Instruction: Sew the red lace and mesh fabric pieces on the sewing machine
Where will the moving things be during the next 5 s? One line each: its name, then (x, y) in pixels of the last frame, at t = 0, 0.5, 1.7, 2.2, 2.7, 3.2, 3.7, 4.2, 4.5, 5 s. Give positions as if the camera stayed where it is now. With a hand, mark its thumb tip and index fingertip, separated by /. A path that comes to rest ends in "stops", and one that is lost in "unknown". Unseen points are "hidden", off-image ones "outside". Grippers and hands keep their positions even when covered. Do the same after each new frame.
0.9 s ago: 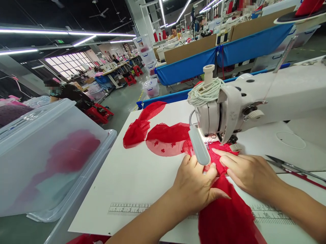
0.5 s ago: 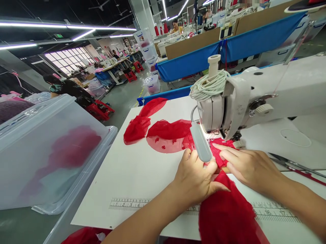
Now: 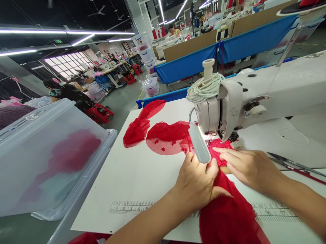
red lace and mesh fabric piece: (225, 201) (225, 201) (225, 196) (224, 196) (223, 195) (222, 194) (222, 192) stops
left hand: (240, 204)/(212, 161) (240, 202)/(212, 159) (206, 168)/(212, 162) (206, 167)/(213, 159) (204, 165)/(211, 156) (205, 163)/(210, 158) (202, 160)/(209, 158) (207, 163)/(208, 164) (202, 158)/(208, 160) (205, 165)/(212, 162)
right hand: (229, 159)/(225, 163) (231, 157)/(225, 161) (229, 165)/(218, 164) (229, 164)/(218, 164) (229, 159)/(217, 159) (228, 158)/(217, 157) (230, 159)/(219, 159) (229, 164)/(214, 161) stops

